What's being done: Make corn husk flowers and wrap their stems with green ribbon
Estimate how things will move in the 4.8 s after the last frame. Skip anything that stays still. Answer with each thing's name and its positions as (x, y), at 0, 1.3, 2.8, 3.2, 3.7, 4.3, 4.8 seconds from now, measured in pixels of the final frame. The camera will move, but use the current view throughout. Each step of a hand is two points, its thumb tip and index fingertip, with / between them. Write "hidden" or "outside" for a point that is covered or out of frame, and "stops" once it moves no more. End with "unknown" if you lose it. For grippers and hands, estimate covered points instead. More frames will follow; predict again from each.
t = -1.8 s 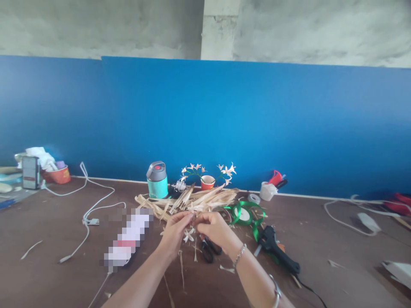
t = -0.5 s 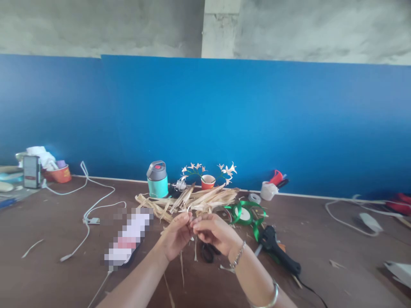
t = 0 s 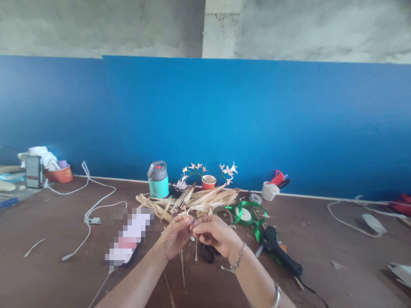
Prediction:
small corn husk flower: (189, 217) (193, 218) (194, 218) (196, 213) stops
right hand: (196, 231)/(193, 230) (193, 228)/(195, 233) (193, 224)/(195, 229) (198, 215)/(199, 216) (196, 220)/(200, 217) (202, 216)/(199, 212) (201, 220)/(202, 220)

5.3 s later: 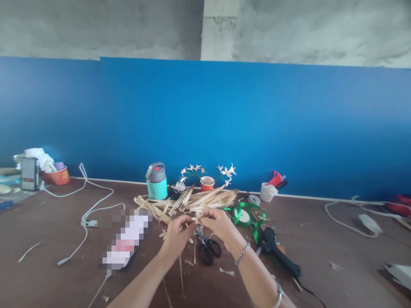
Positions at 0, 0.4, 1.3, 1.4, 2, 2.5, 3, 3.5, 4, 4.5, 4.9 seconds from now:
black hot glue gun: (274, 249) (274, 249) (271, 245) (270, 244) (270, 225) (220, 238) (216, 238) stops
left hand: (197, 222)/(196, 227) (200, 225)/(198, 229) (198, 222)/(196, 224) (195, 219)/(193, 220) (195, 218)/(194, 217) (199, 222)/(197, 225) (203, 223)/(199, 229) stops
right hand: (201, 221)/(200, 223) (235, 199)/(232, 199) (283, 263)/(280, 247) (281, 263)/(278, 249) (274, 237)/(272, 229) (221, 240)/(219, 241) (220, 243)/(218, 245) stops

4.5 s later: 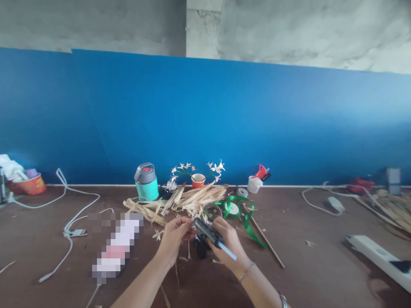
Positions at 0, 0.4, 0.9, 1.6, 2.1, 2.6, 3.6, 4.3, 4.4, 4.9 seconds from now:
small corn husk flower: (193, 220) (192, 219) (193, 220) (193, 220) (193, 220) (193, 220) (193, 220) (196, 219) (187, 213) (186, 211)
black hot glue gun: (208, 233) (208, 233) (209, 232) (209, 233) (209, 233) (210, 233) (210, 233) (213, 244) (214, 246) (250, 216)
left hand: (195, 220)/(193, 226) (195, 220)/(193, 225) (196, 220)/(193, 225) (195, 220)/(193, 225) (195, 220)/(192, 226) (195, 220)/(193, 225) (196, 221)/(193, 226) (194, 227)/(194, 231) (187, 219)/(186, 221) (189, 219)/(187, 221)

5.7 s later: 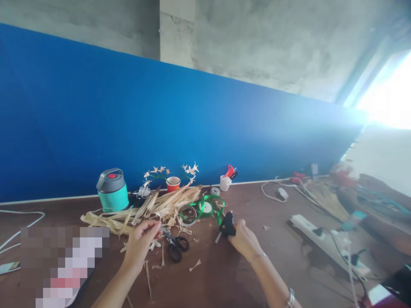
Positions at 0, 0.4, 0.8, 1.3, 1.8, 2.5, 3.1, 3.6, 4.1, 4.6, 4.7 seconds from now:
small corn husk flower: (161, 221) (161, 220) (162, 219) (161, 218) (168, 224) (168, 216) (153, 218) (150, 221) (164, 228) (159, 220) (158, 220)
green ribbon with spool: (207, 207) (207, 207) (207, 207) (201, 204) (199, 208) (187, 195) (163, 213) (169, 224) (176, 212) (178, 223) (142, 249)
left hand: (163, 223)/(160, 226) (164, 224)/(161, 227) (165, 224)/(162, 226) (164, 223)/(163, 225) (169, 230)/(167, 232) (160, 223)/(158, 225) (154, 227)/(152, 231) (152, 237)/(153, 236) (161, 245)/(162, 246) (158, 233)/(156, 237) (157, 231)/(155, 235)
right hand: (234, 235)/(235, 229) (233, 236)/(236, 229) (199, 218)/(195, 218) (195, 210)/(192, 213) (178, 227)/(171, 227) (189, 198)/(187, 204) (165, 195)/(160, 198) (165, 191)/(160, 191) (198, 171)/(197, 169) (194, 199)/(190, 195) (180, 220)/(171, 210)

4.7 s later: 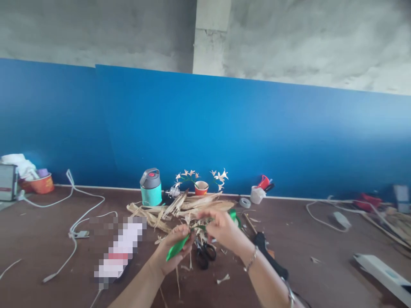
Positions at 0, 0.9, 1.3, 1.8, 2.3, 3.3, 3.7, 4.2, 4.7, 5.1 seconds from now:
green ribbon with spool: (180, 246) (228, 223) (230, 225) (229, 227) (230, 226) (230, 227) (230, 227) (231, 226) (230, 223) (230, 222)
left hand: (188, 233)/(186, 236) (186, 226)/(184, 230) (189, 223)/(186, 227) (192, 222)/(189, 228) (192, 223)/(189, 229) (193, 225)/(190, 229) stops
right hand: (209, 226)/(201, 214) (194, 228)/(191, 224) (193, 225)/(194, 228) (193, 221)/(195, 224) stops

